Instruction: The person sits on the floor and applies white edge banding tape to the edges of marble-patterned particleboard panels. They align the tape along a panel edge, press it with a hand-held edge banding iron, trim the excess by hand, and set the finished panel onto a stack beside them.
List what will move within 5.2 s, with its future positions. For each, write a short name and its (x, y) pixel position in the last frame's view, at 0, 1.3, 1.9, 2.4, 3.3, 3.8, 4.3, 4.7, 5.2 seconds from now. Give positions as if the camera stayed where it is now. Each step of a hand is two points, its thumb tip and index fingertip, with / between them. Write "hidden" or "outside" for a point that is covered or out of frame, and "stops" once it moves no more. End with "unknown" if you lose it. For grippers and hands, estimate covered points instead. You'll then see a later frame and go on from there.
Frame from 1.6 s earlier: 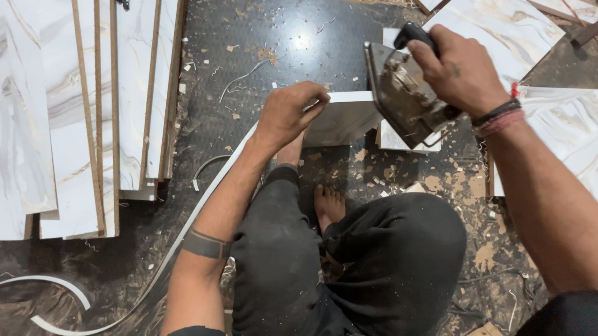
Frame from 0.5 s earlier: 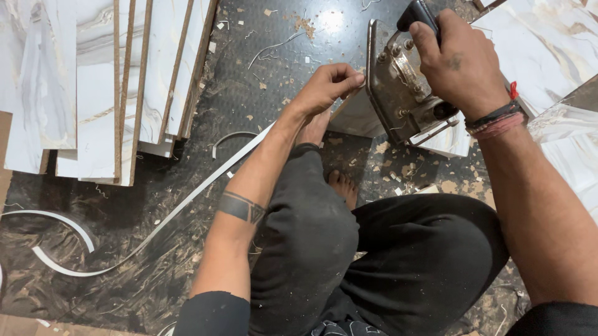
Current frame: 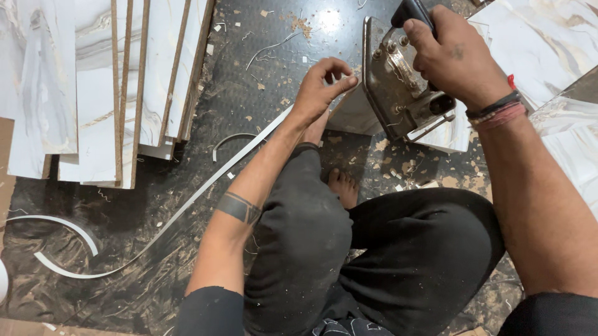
metal iron with black handle: (402, 77) (425, 73) (510, 83) (457, 200) (463, 195) (468, 191) stops
marble-patterned particleboard panel: (353, 110) (361, 107) (389, 102) (405, 103) (375, 110) (391, 99) (385, 99) (421, 101) (402, 104)
long white edge banding tape: (196, 196) (201, 199) (218, 198) (308, 132) (210, 190) (220, 181) (219, 188) (226, 185) (215, 205)
left hand: (352, 84)/(346, 79) (356, 88)/(356, 65) (359, 91)/(366, 76) (369, 87)/(375, 80) (356, 91)/(358, 84) (362, 88)/(366, 72) (361, 88)/(364, 73) (359, 94)/(360, 74) (366, 89)/(369, 73)
right hand: (412, 24)/(419, 37) (411, 27)/(425, 27) (500, 37)/(511, 41) (445, 186)/(443, 180) (329, 50)/(343, 57) (438, 47)/(416, 69) (391, 108)/(398, 53) (315, 98)/(313, 49) (489, 82)/(454, 69)

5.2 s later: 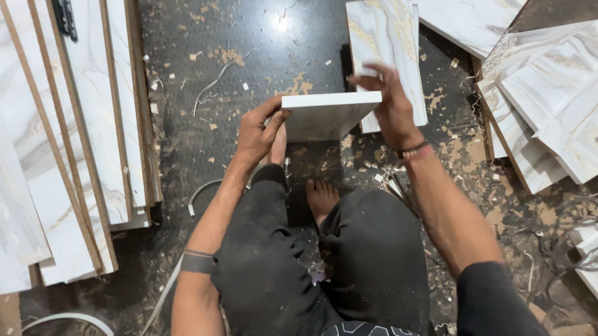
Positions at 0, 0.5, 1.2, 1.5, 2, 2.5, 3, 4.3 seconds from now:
metal iron with black handle: (398, 189) (398, 189) (398, 189) (398, 189) (398, 189) (398, 189) (398, 189) (417, 178)
marble-patterned particleboard panel: (327, 115) (331, 118) (330, 118) (331, 118) (322, 118) (362, 133) (329, 142) (342, 135)
long white edge banding tape: (172, 278) (167, 306) (166, 308) (167, 300) (165, 311) (169, 218) (169, 223) (192, 181)
left hand: (287, 112)/(286, 97) (290, 116)/(289, 101) (290, 116)/(290, 101) (289, 117)/(288, 102) (293, 126)/(292, 109) (304, 141)/(303, 129) (281, 152)/(280, 142) (323, 141)/(324, 135)
right hand: (393, 72)/(361, 67) (388, 99)/(377, 97) (389, 98)/(375, 100) (384, 91)/(373, 91) (325, 114)/(325, 93) (422, 136)/(434, 123) (381, 143)/(384, 128) (424, 182)/(431, 177)

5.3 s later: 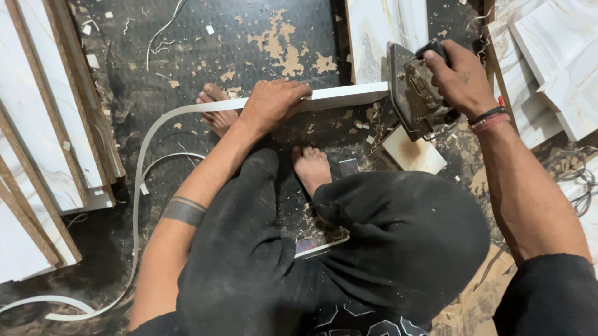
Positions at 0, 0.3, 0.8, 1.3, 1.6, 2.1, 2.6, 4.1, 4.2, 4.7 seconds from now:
metal iron with black handle: (418, 91) (370, 87) (390, 84) (371, 87) (326, 90) (404, 94) (326, 93) (315, 102) (280, 105) (185, 132)
marble-patterned particleboard panel: (322, 98) (319, 99) (318, 100) (318, 103) (293, 106) (317, 104) (303, 104) (296, 107) (287, 106) (316, 105)
long white edge banding tape: (137, 187) (134, 196) (135, 195) (135, 196) (141, 189) (136, 200) (129, 208) (119, 222) (119, 222) (116, 231)
left hand: (304, 103)/(306, 94) (302, 102)/(302, 93) (299, 104)/(303, 90) (300, 106)/(298, 96) (277, 110)/(276, 103) (278, 111)/(271, 103) (263, 110)/(257, 102) (228, 112)/(229, 109) (232, 113)/(230, 107) (224, 108)/(219, 105)
right hand: (428, 54)/(433, 64) (373, 53)/(386, 56) (398, 45)/(410, 48) (378, 53)/(391, 56) (320, 67)/(324, 62) (418, 65)/(421, 58) (343, 67)/(352, 61) (346, 65)/(355, 62) (313, 73)/(321, 61) (236, 86)/(249, 76)

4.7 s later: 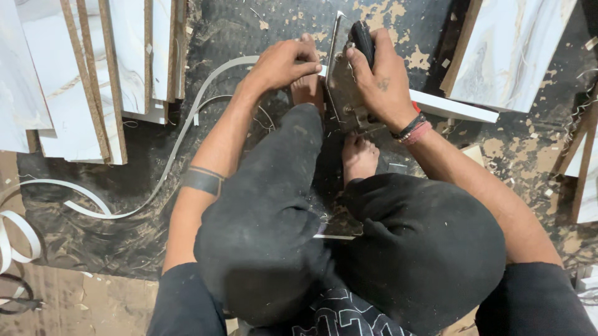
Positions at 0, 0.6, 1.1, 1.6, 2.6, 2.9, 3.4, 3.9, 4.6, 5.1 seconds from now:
metal iron with black handle: (349, 77) (344, 79) (351, 78) (448, 97) (332, 79) (334, 78) (342, 81) (417, 96) (505, 186) (510, 188)
marble-patterned particleboard panel: (413, 99) (416, 100) (417, 100) (402, 96) (432, 103) (433, 104) (440, 106) (374, 90) (407, 97) (409, 99)
long white edge banding tape: (176, 149) (172, 147) (178, 147) (178, 154) (172, 154) (172, 151) (171, 153) (181, 149) (207, 138) (210, 138)
left hand: (319, 68)/(313, 63) (321, 70)/(313, 61) (320, 82)/(326, 65) (323, 80)/(328, 64) (318, 79)/(321, 73) (318, 79)/(321, 71) (321, 79)/(326, 72) (323, 82)/(327, 72) stops
right hand: (352, 49)/(368, 43) (350, 51)/(364, 44) (354, 53)/(370, 43) (457, 82)/(465, 77) (326, 69)/(339, 51) (329, 70)/(342, 52) (341, 72)/(353, 59) (414, 83)/(427, 75) (526, 176)/(525, 184) (540, 114)/(557, 99)

